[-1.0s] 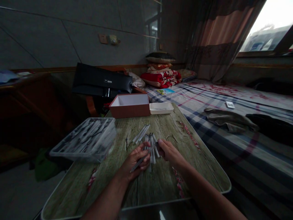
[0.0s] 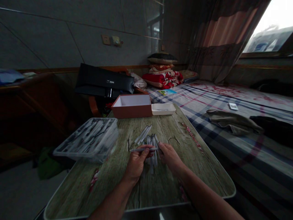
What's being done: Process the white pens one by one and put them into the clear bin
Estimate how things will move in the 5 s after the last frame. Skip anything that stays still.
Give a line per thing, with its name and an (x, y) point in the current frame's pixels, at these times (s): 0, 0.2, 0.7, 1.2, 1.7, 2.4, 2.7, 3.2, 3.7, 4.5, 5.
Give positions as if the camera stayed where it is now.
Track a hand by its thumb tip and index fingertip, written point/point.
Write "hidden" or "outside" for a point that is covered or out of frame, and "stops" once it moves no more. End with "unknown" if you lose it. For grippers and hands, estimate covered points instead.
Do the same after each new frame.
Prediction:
white pen: (144, 150) (143, 147) (142, 148) (142, 147) (141, 148) (141, 147) (140, 148) (137, 147) (134, 150) (142, 154) (145, 154)
thin dark pen refill: hidden hidden hidden hidden hidden hidden hidden hidden (147, 165) (153, 155) hidden
left hand: (149, 148)/(151, 147) (145, 146)/(148, 145) (145, 146)/(148, 147) (144, 146)/(146, 147) (144, 146)/(146, 146) (143, 145)/(145, 147) (142, 145)/(144, 146) (138, 144)/(140, 145) (132, 146)/(134, 143) (143, 146)/(144, 146) (147, 150)/(150, 150)
right hand: (158, 142)/(161, 153) (154, 147)/(156, 150) (156, 146)/(159, 150) (154, 151)/(156, 149) (157, 146)/(155, 146) (155, 150)/(156, 148) (155, 148)/(156, 154) (152, 152)/(154, 159) (163, 181)/(166, 181) (157, 155)/(156, 152) (152, 160)/(147, 159)

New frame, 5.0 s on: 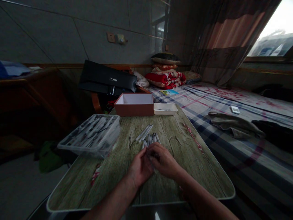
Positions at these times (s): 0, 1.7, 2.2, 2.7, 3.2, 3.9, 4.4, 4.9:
white pen: hidden hidden (143, 134) (143, 131) (162, 136) (149, 143) (146, 143) (148, 144)
left hand: (148, 148)/(152, 148) (97, 122)/(96, 118) (126, 131)/(132, 127) (137, 138)/(139, 136) (157, 147)/(160, 139) (155, 147)/(157, 147) (150, 144)/(153, 151) (153, 146)/(155, 149)
right hand: (154, 158)/(148, 157) (168, 143)/(165, 139) (168, 143)/(165, 140) (169, 142)/(165, 140) (160, 144)/(155, 143) (155, 153)/(151, 158) (153, 150)/(151, 157) (155, 152)/(149, 154)

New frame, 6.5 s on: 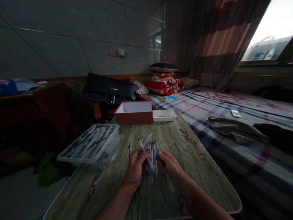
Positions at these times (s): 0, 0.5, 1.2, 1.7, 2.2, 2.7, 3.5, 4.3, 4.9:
white pen: (146, 155) (147, 159) (141, 154) (142, 154) (141, 154) (142, 155) (140, 156) (130, 156) (140, 160)
thin dark pen refill: hidden hidden hidden hidden hidden hidden hidden (144, 176) (151, 161)
left hand: (147, 152)/(147, 149) (150, 159)/(152, 155) (147, 153)/(149, 153) (146, 153)/(147, 154) (145, 153)/(147, 154) (146, 153)/(147, 154) (141, 153)/(144, 156) (134, 155)/(133, 152) (144, 152)/(143, 156)
right hand: (158, 151)/(158, 159) (160, 148)/(163, 158) (157, 152)/(158, 160) (156, 153)/(158, 161) (155, 155)/(157, 158) (157, 152)/(156, 161) (154, 161)/(154, 162) (156, 191)/(155, 187) (158, 169)/(156, 160)

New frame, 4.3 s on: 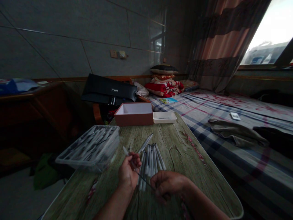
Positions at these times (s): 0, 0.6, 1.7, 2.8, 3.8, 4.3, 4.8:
white pen: (130, 159) (141, 163) (135, 158) hidden hidden hidden hidden
white pen: (145, 144) (145, 144) (145, 144) (145, 144) (144, 144) (155, 145) (153, 154)
thin dark pen refill: (145, 180) (151, 164) hidden hidden hidden hidden hidden
left hand: (135, 157)/(134, 154) (144, 155)/(144, 159) (141, 154)/(141, 154) (102, 139)/(100, 134) (137, 152)/(140, 150) (150, 160)/(149, 156) (154, 161)/(156, 155)
right hand: (157, 195)/(156, 191) (159, 172)/(157, 163) (161, 161)/(157, 153) (162, 161)/(157, 158) (164, 161)/(159, 156) (159, 155)/(155, 154) (153, 163)/(150, 159)

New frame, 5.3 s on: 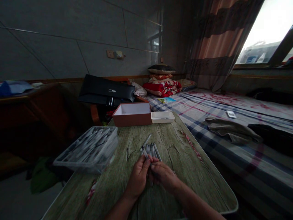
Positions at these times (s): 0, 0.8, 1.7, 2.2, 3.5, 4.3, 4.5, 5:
white pen: (146, 155) (144, 158) (143, 179) (147, 161) (142, 158) stops
left hand: (150, 159)/(152, 161) (148, 159)/(150, 160) (152, 171)/(153, 167) (153, 165)/(154, 157) (145, 156)/(146, 156) stops
right hand: (151, 167)/(151, 177) (149, 165)/(148, 172) (158, 154)/(161, 166) (161, 149)/(163, 163) (156, 156)/(158, 159) (156, 156)/(156, 159) (156, 154)/(157, 164) (155, 156)/(157, 161)

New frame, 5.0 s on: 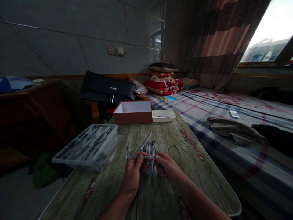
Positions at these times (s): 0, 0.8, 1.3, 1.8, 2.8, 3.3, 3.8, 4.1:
white pen: (141, 157) (131, 159) (143, 159) (146, 164) (136, 165) (89, 123) hidden hidden
thin dark pen refill: hidden (144, 184) (150, 169) (152, 165) hidden hidden hidden hidden
left hand: (143, 154)/(146, 156) (132, 154)/(133, 151) (147, 157)/(149, 160) (148, 158)/(152, 157) (140, 156)/(142, 158) (91, 129)/(93, 129) (92, 134)/(95, 130) (99, 131)/(101, 125)
right hand: (155, 156)/(157, 161) (158, 202)/(162, 198) (152, 173)/(153, 174) (159, 159)/(153, 158) (161, 155)/(158, 149) (161, 158)/(157, 152) (161, 159)/(158, 151) (162, 158)/(161, 147)

